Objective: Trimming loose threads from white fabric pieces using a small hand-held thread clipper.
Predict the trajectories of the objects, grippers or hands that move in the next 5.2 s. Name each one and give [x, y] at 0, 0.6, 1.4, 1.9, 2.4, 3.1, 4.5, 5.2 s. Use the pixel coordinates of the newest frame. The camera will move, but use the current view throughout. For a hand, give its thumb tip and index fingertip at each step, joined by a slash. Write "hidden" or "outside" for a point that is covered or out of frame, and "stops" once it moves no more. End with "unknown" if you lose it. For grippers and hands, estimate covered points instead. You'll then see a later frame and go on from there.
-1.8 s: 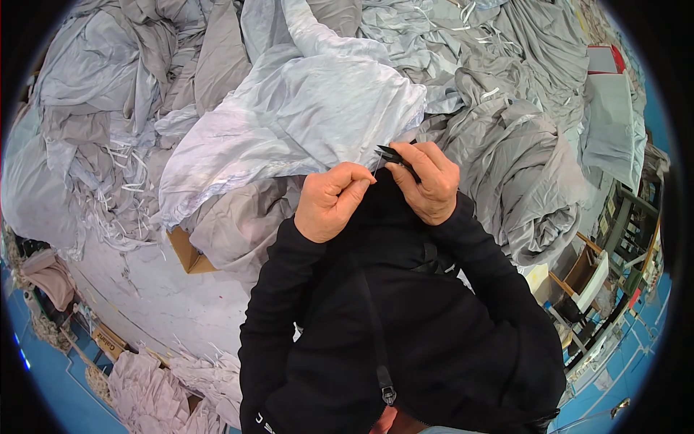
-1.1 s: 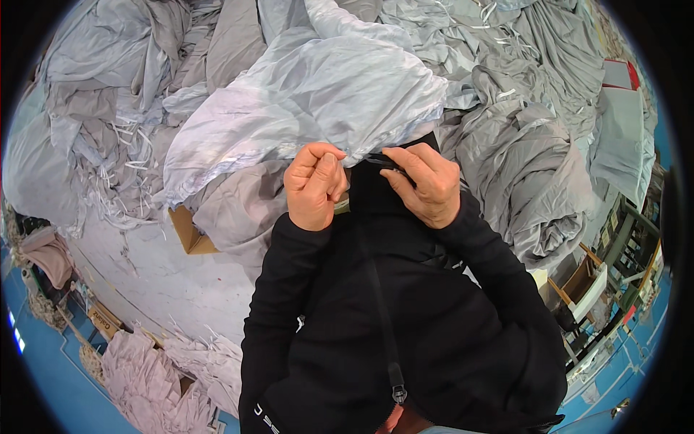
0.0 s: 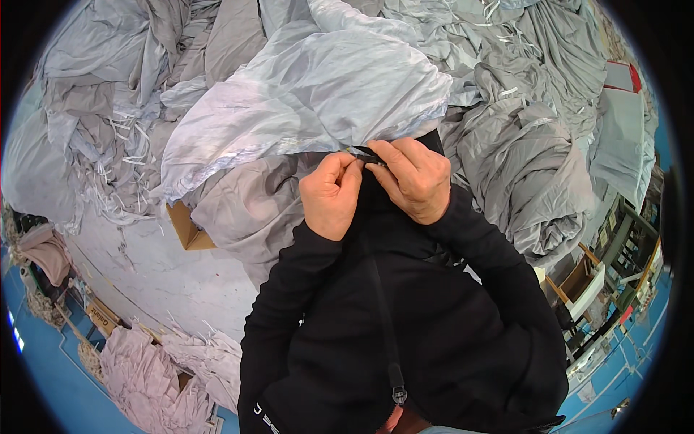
black thread clipper: [368, 154] [368, 156] [420, 129] [448, 121] [442, 108] [448, 110] [451, 107] [486, 78]
left hand: [357, 163]/[356, 165] [358, 169]/[356, 172] [190, 228]/[191, 222] [182, 235]/[165, 236] [362, 141]/[359, 131] [341, 142]/[342, 143] [182, 219]/[164, 207] [378, 132]/[368, 112]
right hand: [377, 165]/[376, 142] [384, 165]/[377, 144] [420, 140]/[424, 118] [423, 124]/[436, 99] [422, 107]/[433, 103] [428, 106]/[438, 106] [436, 103]/[443, 105] [460, 76]/[464, 73]

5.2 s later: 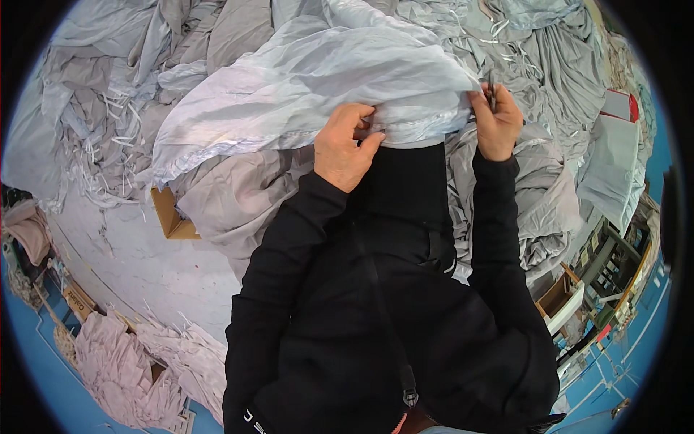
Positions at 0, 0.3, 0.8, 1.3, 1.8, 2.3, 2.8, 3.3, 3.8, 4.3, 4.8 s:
black thread clipper: [491, 95] [460, 92] [455, 94] [451, 94] [454, 94] [454, 96] [453, 96] [453, 97] [456, 98] [458, 135] [392, 146]
left hand: [380, 136]/[373, 115] [393, 136]/[389, 119] [390, 124]/[388, 122] [394, 118]/[395, 124] [311, 149]/[309, 149] [387, 134]/[384, 129] [395, 131]/[385, 126] [347, 148]/[341, 150] [336, 125]/[331, 129] [392, 126]/[373, 122] [361, 135]/[359, 147]
right hand: [467, 91]/[470, 89] [443, 90]/[448, 93] [439, 91]/[443, 94] [436, 91]/[444, 95] [441, 90]/[444, 94] [441, 91]/[444, 95] [441, 91]/[444, 96] [440, 90]/[443, 95] [446, 93]/[447, 93] [444, 134]/[454, 111] [404, 157]/[399, 134]

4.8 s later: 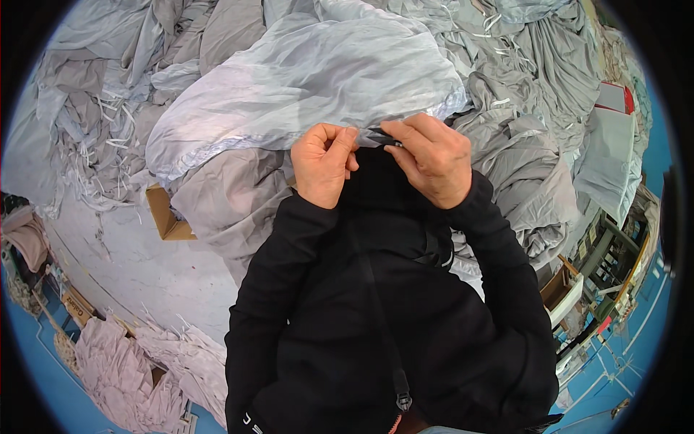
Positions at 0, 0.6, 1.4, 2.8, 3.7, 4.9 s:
black thread clipper: [384, 137] [373, 135] [482, 115] hidden [334, 93] [257, 164]
pale blue-white fabric piece: [312, 87] [310, 85] [305, 89] [322, 74] [258, 101] [240, 115]
left hand: [353, 127]/[351, 139] [350, 133]/[349, 146] [147, 234]/[150, 242] [138, 173]/[152, 150] [187, 205]/[175, 207] [237, 176]/[228, 178]
right hand: [397, 148]/[391, 124] [390, 143]/[383, 124] [456, 112]/[465, 102] [459, 87]/[460, 93] [306, 103]/[314, 109] [265, 176]/[254, 152]

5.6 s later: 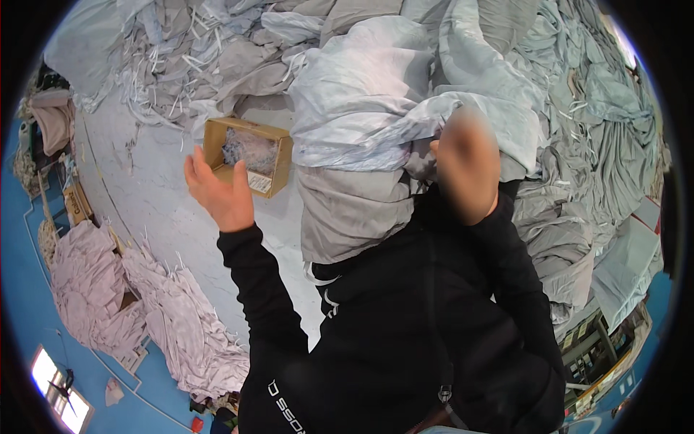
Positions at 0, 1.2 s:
pale blue-white fabric piece: [390, 100] [409, 91]
left hand: [236, 162]/[221, 153] [385, 145]/[384, 126]
right hand: [434, 145]/[441, 136] [416, 139]/[420, 142]

